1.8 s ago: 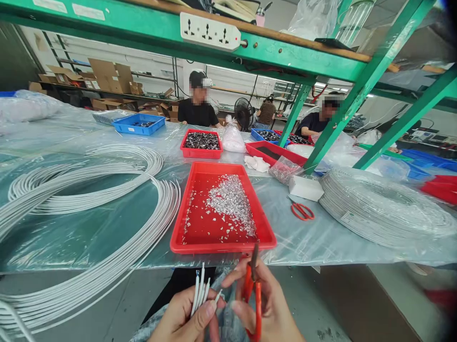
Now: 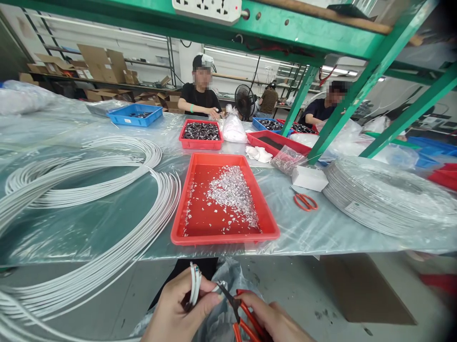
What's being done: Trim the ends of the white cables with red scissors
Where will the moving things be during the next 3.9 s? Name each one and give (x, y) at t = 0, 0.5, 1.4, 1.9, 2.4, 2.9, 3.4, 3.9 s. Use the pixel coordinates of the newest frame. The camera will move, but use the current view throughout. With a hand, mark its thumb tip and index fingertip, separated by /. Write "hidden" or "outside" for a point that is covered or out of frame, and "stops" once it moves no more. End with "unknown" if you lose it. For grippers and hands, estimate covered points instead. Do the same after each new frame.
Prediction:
red-handled scissors: hidden hidden (251, 288) (250, 289) (253, 288) (268, 266) (255, 210) hidden
bunch of white cables: (195, 287) (202, 291) (197, 289) (208, 295) (205, 287) (213, 293) (197, 274) (187, 295)
left hand: (215, 291)/(216, 300) (215, 302)/(212, 320) (226, 303)/(213, 318) (224, 309)/(218, 334) (220, 301)/(213, 318) (224, 307)/(225, 323) (204, 274)/(218, 279) (218, 289)/(226, 295)

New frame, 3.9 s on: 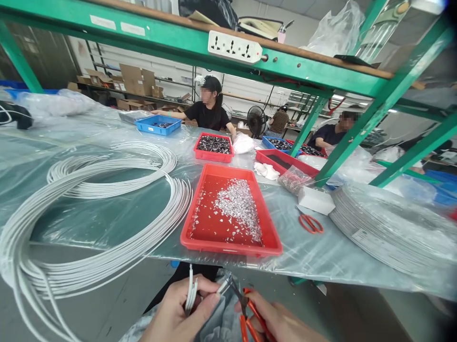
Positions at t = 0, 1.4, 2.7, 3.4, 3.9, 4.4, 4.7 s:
red-handled scissors: hidden (246, 319) (249, 287) (253, 293) (244, 294) (254, 226) (250, 237)
bunch of white cables: (191, 294) (201, 291) (204, 288) (207, 291) (213, 298) (199, 270) (194, 261)
left hand: (220, 292)/(227, 300) (223, 298)/(217, 312) (223, 293)/(222, 307) (227, 303)/(217, 308) (226, 312)/(223, 331) (210, 273)/(221, 281) (205, 264)/(213, 258)

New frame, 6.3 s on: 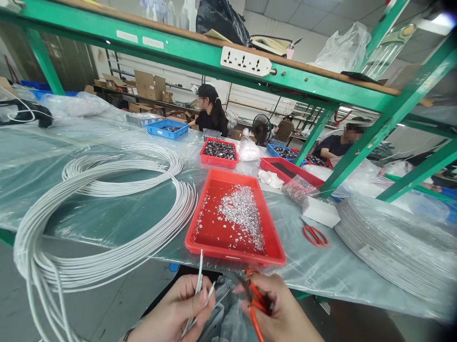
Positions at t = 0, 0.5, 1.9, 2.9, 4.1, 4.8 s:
red-handled scissors: (252, 298) (233, 278) (244, 289) (249, 291) (231, 292) (236, 301)
bunch of white cables: (199, 285) (196, 284) (196, 281) (207, 283) (190, 266) (194, 271)
left hand: (216, 289)/(209, 312) (221, 290)/(213, 303) (215, 283)/(208, 299) (223, 291)/(216, 305) (213, 274)/(208, 283) (210, 281)/(209, 298)
right hand: (240, 304)/(236, 301) (225, 272)/(217, 290) (223, 282)/(219, 285) (219, 289)/(231, 289) (238, 337)/(227, 289) (240, 328)/(226, 291)

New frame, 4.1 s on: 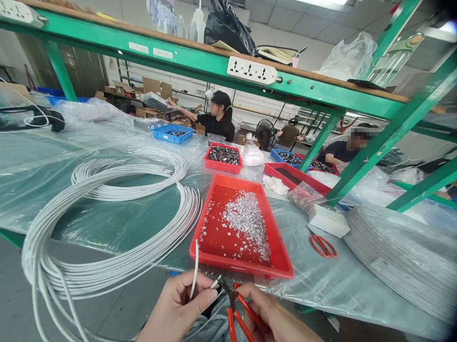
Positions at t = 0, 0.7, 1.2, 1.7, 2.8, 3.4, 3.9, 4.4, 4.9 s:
red-handled scissors: (237, 307) (242, 316) (244, 300) (238, 279) (254, 296) (260, 236) (254, 282) (250, 308) (244, 312)
bunch of white cables: (195, 277) (200, 283) (206, 288) (213, 293) (210, 283) (214, 289) (222, 285) (221, 287) (223, 294)
left hand: (219, 288)/(213, 297) (217, 295)/(215, 313) unknown
right hand: outside/(232, 303) outside/(232, 306) (226, 329)/(231, 312) (230, 279)/(227, 300) (229, 294)/(218, 295) (256, 241)/(259, 245) (239, 298)/(242, 272) outside/(239, 308) outside/(235, 301)

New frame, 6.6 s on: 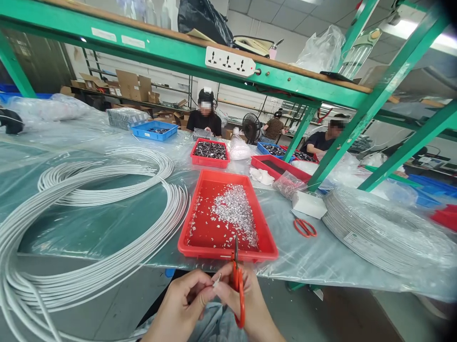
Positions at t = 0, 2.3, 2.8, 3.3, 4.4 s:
red-handled scissors: (238, 280) hidden hidden (252, 292) hidden
bunch of white cables: hidden hidden (226, 239) (215, 262) (218, 262)

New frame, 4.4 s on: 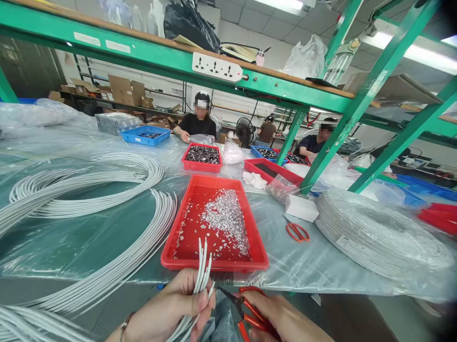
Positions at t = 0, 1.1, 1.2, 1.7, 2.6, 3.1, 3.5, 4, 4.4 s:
red-handled scissors: hidden (239, 278) (238, 281) (241, 288) (240, 278) (249, 231) (246, 290) (241, 302) hidden
bunch of white cables: (202, 277) (200, 275) (198, 275) (201, 275) (208, 285) (207, 272) (193, 269) (193, 280) (193, 284)
left hand: (217, 293)/(210, 310) (224, 293)/(213, 317) (222, 288)/(211, 315) (220, 290)/(214, 311) (227, 304)/(222, 322) (213, 278)/(222, 292) (211, 270)/(213, 274) (215, 281)/(216, 283) (214, 295)/(211, 312)

